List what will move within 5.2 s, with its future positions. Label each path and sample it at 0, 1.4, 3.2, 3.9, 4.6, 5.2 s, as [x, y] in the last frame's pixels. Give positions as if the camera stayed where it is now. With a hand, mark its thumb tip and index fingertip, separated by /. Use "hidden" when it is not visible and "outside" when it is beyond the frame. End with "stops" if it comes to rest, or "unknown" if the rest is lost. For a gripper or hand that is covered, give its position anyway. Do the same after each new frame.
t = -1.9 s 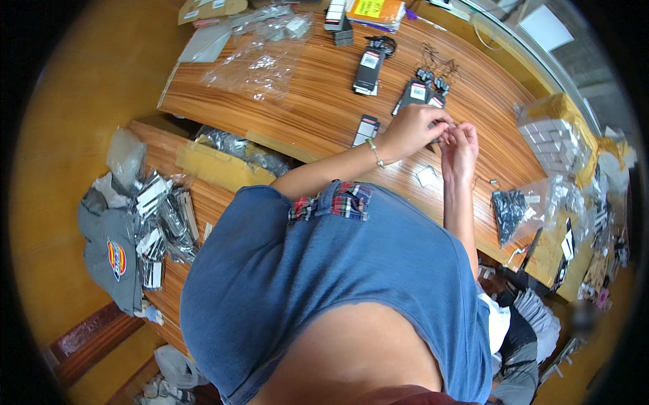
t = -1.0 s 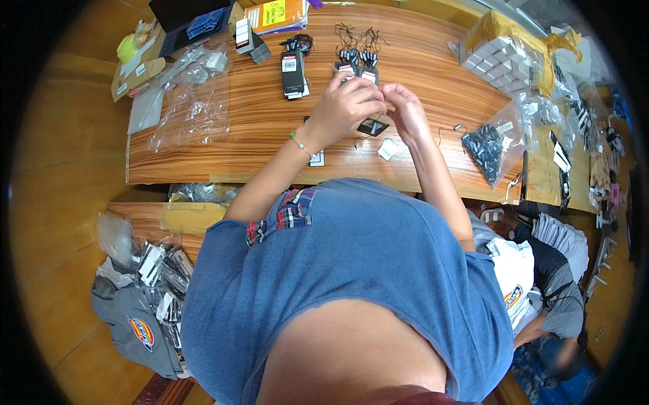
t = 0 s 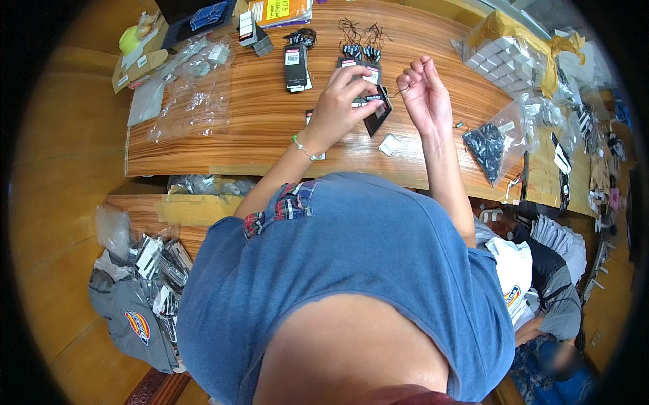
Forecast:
black hang tag set with barcode label and cord: [377, 110] [363, 117] [374, 95] stops
stack of black tags with white panels: [247, 28] [247, 28] [247, 28] [245, 24] [259, 22] [251, 32]
left hand: [379, 100]/[370, 89] [371, 87]/[374, 83] [375, 80]/[372, 69] [260, 38]/[249, 36] [271, 43]/[270, 42] [260, 51]/[261, 52]
right hand: [429, 63]/[420, 58] [381, 95]/[386, 83] [392, 38]/[383, 40] [331, 25]/[336, 27] [255, 37]/[260, 10] [251, 42]/[251, 21]

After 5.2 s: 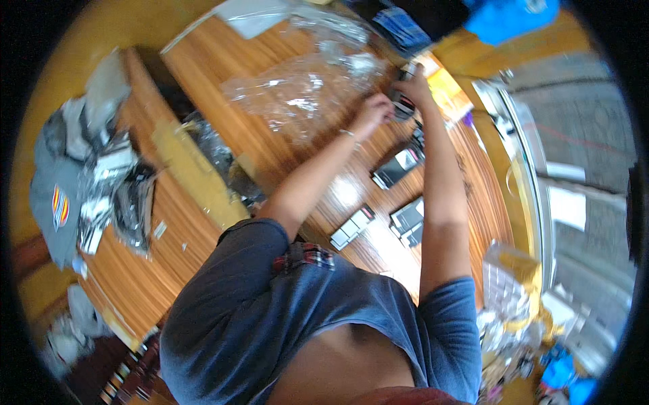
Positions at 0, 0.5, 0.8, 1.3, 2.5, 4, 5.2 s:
stack of black tags with white panels: [408, 79] [413, 84] [414, 90] [412, 88] [413, 91] [427, 115] [427, 115]
black tag with small grey logo: hidden hidden hidden [376, 112] [357, 162] stops
black logo hang tag with barcode label: hidden hidden hidden hidden hidden [363, 254] [395, 270]
left hand: [396, 108]/[395, 110] [397, 105]/[397, 111] [396, 102]/[396, 109] [359, 119]/[358, 128] [402, 102]/[393, 105] [379, 241]/[367, 240] [389, 281]/[403, 266]
right hand: [396, 84]/[418, 68] [400, 88]/[419, 70] [401, 87]/[420, 73] [404, 85]/[423, 73] [401, 93]/[420, 77] [390, 260]/[392, 250] [393, 280]/[393, 274]

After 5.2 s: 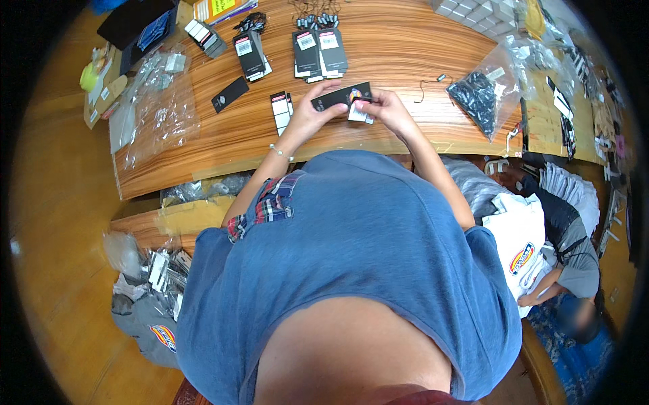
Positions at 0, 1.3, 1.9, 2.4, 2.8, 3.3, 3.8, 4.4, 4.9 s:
black logo hang tag with barcode label: [342, 97] [357, 108] [385, 105] [360, 118] [344, 121] [322, 80] [320, 76] [326, 80] [328, 80]
black cord with plastic seal: [441, 78] [432, 79] [404, 74] [377, 102] [346, 75] [353, 93] [345, 104] [352, 102] [351, 96]
left hand: [346, 108]/[341, 87] [348, 98]/[344, 88] [381, 93]/[382, 90] [354, 105]/[357, 100] [339, 108]/[341, 102] [315, 70]/[310, 65] [318, 69]/[313, 62] [323, 72]/[319, 64] [327, 73]/[322, 65]
right hand: [355, 104]/[353, 102] [434, 74]/[438, 74] [425, 66]/[412, 59] [365, 80]/[356, 92] [365, 51]/[352, 54] [347, 62]/[339, 57] [333, 70]/[338, 69] [337, 68]/[338, 71] [339, 69]/[341, 72]

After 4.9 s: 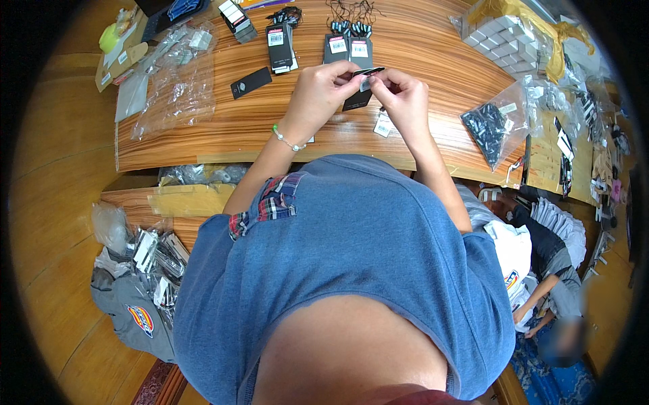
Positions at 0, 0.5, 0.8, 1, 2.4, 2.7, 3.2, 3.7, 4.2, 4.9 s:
black logo hang tag with barcode label: [360, 88] [360, 95] [359, 93] [359, 93] [360, 90] [353, 90] [330, 107] [368, 108] [366, 111] [398, 118]
black cord with plastic seal: [382, 108] hidden hidden hidden [385, 105] [400, 100] [424, 80] [442, 65] stops
left hand: [361, 81]/[357, 72] [364, 86]/[362, 77] [363, 83]/[360, 76] [363, 85]/[360, 77] [364, 79]/[362, 74] [351, 80]/[346, 74] [321, 95]/[317, 92] [362, 98]/[357, 95] [362, 101]/[358, 98] [390, 100]/[392, 99]
right hand: [374, 80]/[374, 83] [373, 82]/[374, 83] [372, 83]/[372, 84] [373, 82]/[373, 84] [372, 83]/[372, 85] [409, 65]/[404, 67] [429, 25]/[432, 25] [507, 120]/[505, 122] [527, 118]/[527, 117] [537, 112]/[529, 102]

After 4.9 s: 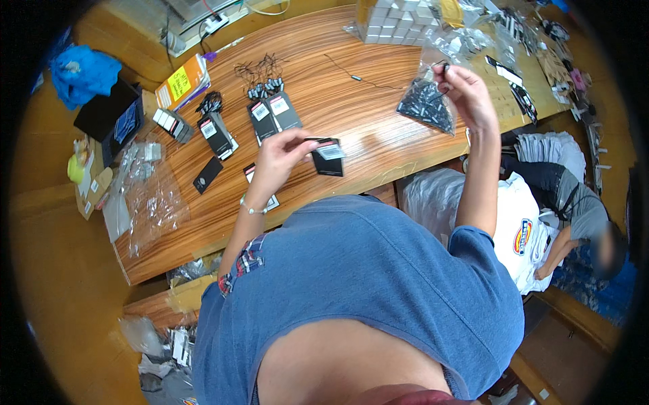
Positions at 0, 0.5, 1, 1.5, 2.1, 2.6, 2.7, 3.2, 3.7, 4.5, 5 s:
black logo hang tag with barcode label: [327, 156] [343, 153] [318, 163] [281, 130] [285, 137] [283, 138] [283, 127] [282, 127] [296, 179] [288, 185] [308, 190]
black cord with plastic seal: [444, 71] [330, 109] [310, 125] hidden hidden [299, 150] [304, 151] [295, 149] [284, 172] [280, 181] [299, 186]
black tag with white panels and red stripe: [260, 186] [260, 186] [260, 186] [260, 186] [260, 186] [260, 186] [260, 186] [260, 186] [260, 186] [246, 189] [251, 194]
left hand: [311, 145]/[314, 142] [333, 140]/[337, 136] [306, 148]/[308, 144] [275, 126]/[269, 116] [281, 127]/[277, 121] [286, 129]/[281, 122] [285, 127]/[280, 122] [280, 128]/[276, 121] [279, 164]/[282, 161] [253, 168]/[247, 161] [271, 165]/[271, 156]
right hand: [444, 71]/[433, 67] [336, 99]/[323, 99] [340, 70]/[326, 72] [292, 124]/[299, 126] [292, 123]/[296, 124] [291, 119]/[289, 132] [289, 122]/[289, 131] [292, 121]/[289, 120] [298, 112]/[294, 119] [270, 164]/[268, 154] [285, 156]/[281, 141]

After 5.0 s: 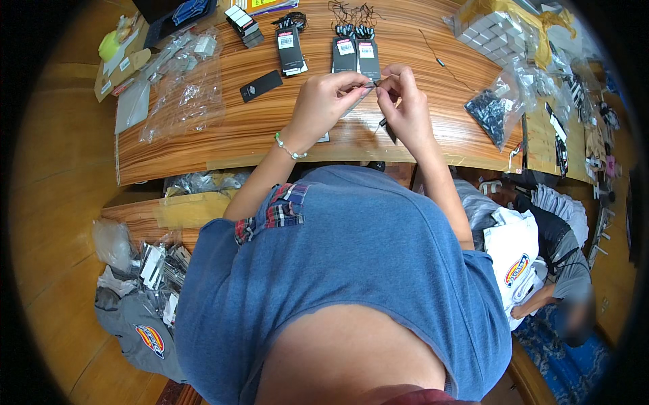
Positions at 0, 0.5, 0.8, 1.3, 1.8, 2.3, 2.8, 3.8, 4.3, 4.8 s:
black logo hang tag with barcode label: [389, 131] [371, 108] [406, 114] [372, 110] [387, 79] [394, 89] [381, 79] [379, 79] [379, 77] [396, 80]
black cord with plastic seal: [382, 123] [388, 86] [400, 86] [387, 88] [371, 76] [408, 46] [413, 60] [385, 63] [384, 64] [394, 72]
black tag with white panels and red stripe: [356, 100] [375, 94] hidden hidden hidden hidden [393, 95] [388, 87] [386, 81] hidden
left hand: [366, 90]/[368, 82] [380, 91]/[378, 85] [388, 90]/[390, 84] [387, 77]/[394, 75] [373, 67]/[372, 63] [398, 70]/[392, 56] [380, 66]/[379, 63] [383, 53]/[383, 59] [385, 53]/[380, 66] [397, 61]/[397, 68]
right hand: [381, 90]/[386, 74] [390, 88]/[399, 74] [401, 83]/[405, 67] [403, 73]/[396, 73] [439, 44]/[434, 41] [432, 37]/[428, 34] [465, 39]/[455, 27] [404, 66]/[402, 60] [402, 67]/[402, 60] [404, 75]/[406, 67]

